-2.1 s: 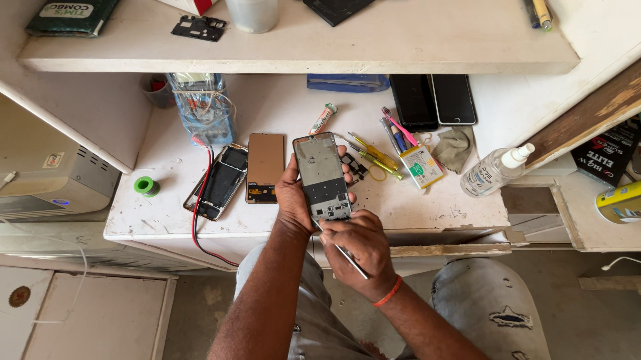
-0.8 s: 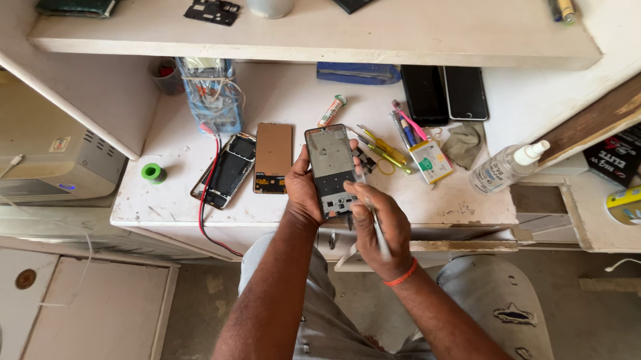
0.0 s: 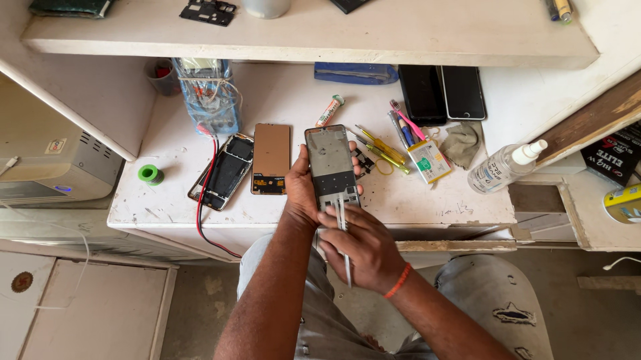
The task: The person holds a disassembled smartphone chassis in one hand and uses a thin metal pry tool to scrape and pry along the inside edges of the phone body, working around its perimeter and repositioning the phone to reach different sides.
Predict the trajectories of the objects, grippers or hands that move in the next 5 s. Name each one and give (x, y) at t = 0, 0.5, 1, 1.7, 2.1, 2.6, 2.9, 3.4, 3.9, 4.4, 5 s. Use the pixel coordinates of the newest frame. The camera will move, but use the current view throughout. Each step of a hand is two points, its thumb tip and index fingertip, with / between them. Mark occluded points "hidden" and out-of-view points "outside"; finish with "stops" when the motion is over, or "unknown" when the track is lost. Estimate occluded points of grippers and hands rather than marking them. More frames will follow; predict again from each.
disassembled grey smartphone chassis: (332, 168) (333, 169) (329, 172) (325, 170) (326, 169) (330, 167) (334, 167) (332, 164) (329, 162) (324, 166) (346, 171)
thin metal pry tool (tweezers): (345, 240) (350, 239) (405, 231) hidden hidden (368, 225) (365, 233) (377, 216) (360, 212) (358, 210) (372, 220)
left hand: (299, 137)/(354, 138) (299, 135)/(358, 141) (288, 138)/(348, 145) (285, 138)/(341, 145) (279, 139)/(340, 142) (290, 135)/(348, 138) (296, 135)/(349, 142) (291, 136)/(344, 136) (288, 132)/(341, 135) (279, 143)/(330, 141) (308, 145)/(364, 151)
right hand: (323, 243)/(324, 233) (328, 243)/(331, 233) (406, 270)/(385, 267) (368, 324)/(324, 318) (332, 325)/(301, 331) (349, 209)/(346, 196) (354, 224)/(351, 204) (365, 204)/(363, 195) (353, 205)/(351, 196) (347, 208)/(349, 195) (368, 214)/(367, 202)

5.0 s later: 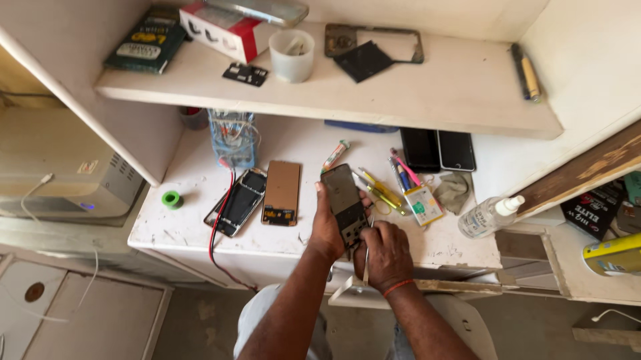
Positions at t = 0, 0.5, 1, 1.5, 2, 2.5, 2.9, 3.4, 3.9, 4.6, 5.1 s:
disassembled grey smartphone chassis: (346, 205) (346, 205) (334, 198) (333, 197) (346, 203) (347, 198) (350, 198) (345, 199) (345, 199) stops
thin metal pry tool (tweezers): (368, 254) (370, 256) (376, 258) (384, 246) (385, 248) (374, 247) (376, 243) (383, 245) (388, 244) (406, 243) (398, 251)
left hand: (312, 179)/(363, 188) (311, 180)/(362, 187) (291, 178)/(342, 174) (292, 177)/(343, 173) (309, 179)/(359, 181) (314, 175)/(360, 180) (317, 172)/(362, 176) (309, 174)/(358, 180) (305, 176)/(358, 180) (301, 175)/(349, 172) (302, 174)/(351, 174)
right hand: (364, 247)/(364, 236) (363, 248)/(367, 238) (372, 240)/(369, 230) (369, 225)/(376, 223) (373, 229)/(375, 226) (371, 230)/(373, 220) (372, 228)/(374, 219) (375, 229)/(376, 222) (381, 233)/(379, 222) (391, 215)/(388, 211) (382, 231)/(385, 221)

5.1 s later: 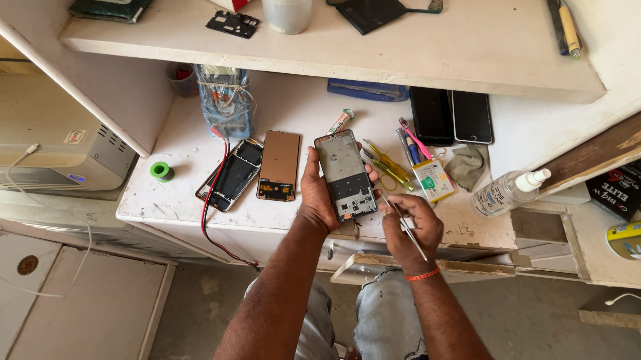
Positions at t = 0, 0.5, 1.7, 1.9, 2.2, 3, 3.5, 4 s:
thin metal pry tool (tweezers): (406, 228) (383, 233) (385, 226) (389, 231) (389, 233) stops
left hand: (305, 147)/(358, 147) (304, 147)/(354, 148) (301, 146)/(355, 150) (298, 147)/(353, 148) (293, 147)/(351, 147) stops
right hand: (389, 208)/(392, 197) (365, 212)/(369, 197) (372, 209)/(375, 199) (373, 212)/(375, 204) (375, 215)/(377, 209) stops

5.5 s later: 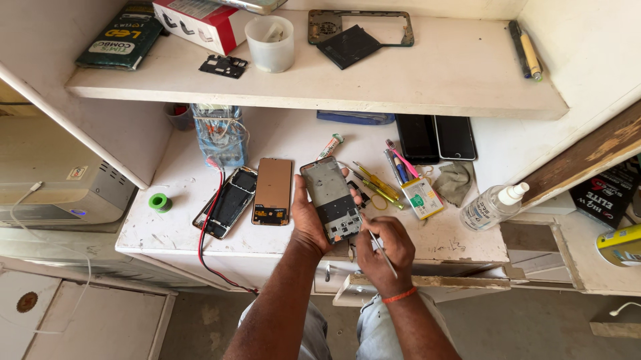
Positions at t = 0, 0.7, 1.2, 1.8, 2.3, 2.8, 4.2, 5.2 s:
disassembled grey smartphone chassis: (332, 199) (336, 199) (344, 202) (337, 198) stops
thin metal pry tool (tweezers): (380, 247) (370, 217) (375, 193) (380, 236) (386, 239) (398, 244) (397, 242) (392, 212)
left hand: (292, 174)/(346, 172) (302, 171)/(353, 173) (311, 173)/(354, 178) (303, 169)/(355, 173) stops
right hand: (365, 226)/(365, 221) (358, 201)/(359, 194) (358, 178)/(361, 171) (364, 222)/(369, 217) (366, 220)/(370, 217) (380, 228)/(381, 235) (370, 234)/(369, 236) (373, 216)/(394, 199)

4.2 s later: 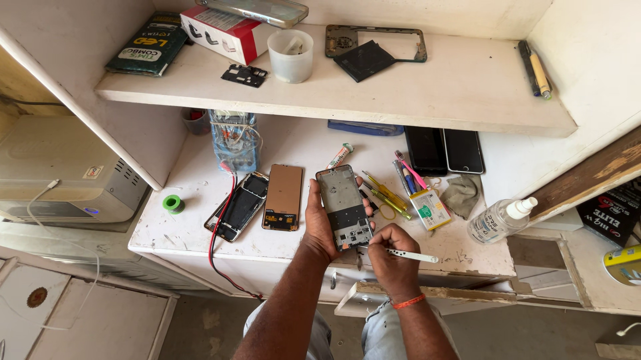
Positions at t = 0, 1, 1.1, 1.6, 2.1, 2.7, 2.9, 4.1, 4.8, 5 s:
thin metal pry tool (tweezers): (403, 253) (399, 223) (397, 223) (406, 220) (406, 219) (397, 227) (380, 229) (397, 226) (377, 232) (389, 229)
right hand: (376, 244)/(375, 246) (380, 226)/(401, 210) (382, 223)/(403, 206) (394, 220)/(401, 213) (386, 224)/(394, 220) (380, 224)/(388, 223) (358, 235)/(368, 232) (380, 226)/(388, 224) (353, 236)/(363, 234) (366, 230)/(376, 228)

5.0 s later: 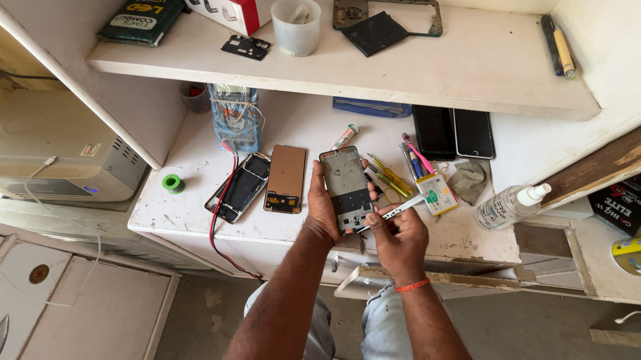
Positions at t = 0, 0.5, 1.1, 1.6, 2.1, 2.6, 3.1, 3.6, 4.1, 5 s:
thin metal pry tool (tweezers): (393, 213) (380, 217) (437, 208) (414, 210) (422, 237) (415, 239) (410, 237) (399, 228) stops
left hand: (311, 160)/(366, 163) (310, 160)/(365, 162) (309, 161)/(363, 163) (317, 162)/(359, 160) (326, 164)/(357, 163) (325, 165)/(353, 162) (325, 165)/(354, 162) (339, 165)/(367, 164) (335, 164)/(376, 171) (311, 168)/(373, 173)
right hand: (370, 213)/(379, 211) (354, 222)/(365, 220) (409, 205)/(418, 209) (408, 208)/(409, 198) (401, 223)/(405, 210) (399, 223)/(400, 218) (395, 221)/(396, 214) (384, 215)/(386, 204) (382, 208)/(385, 195) (382, 209)/(385, 198)

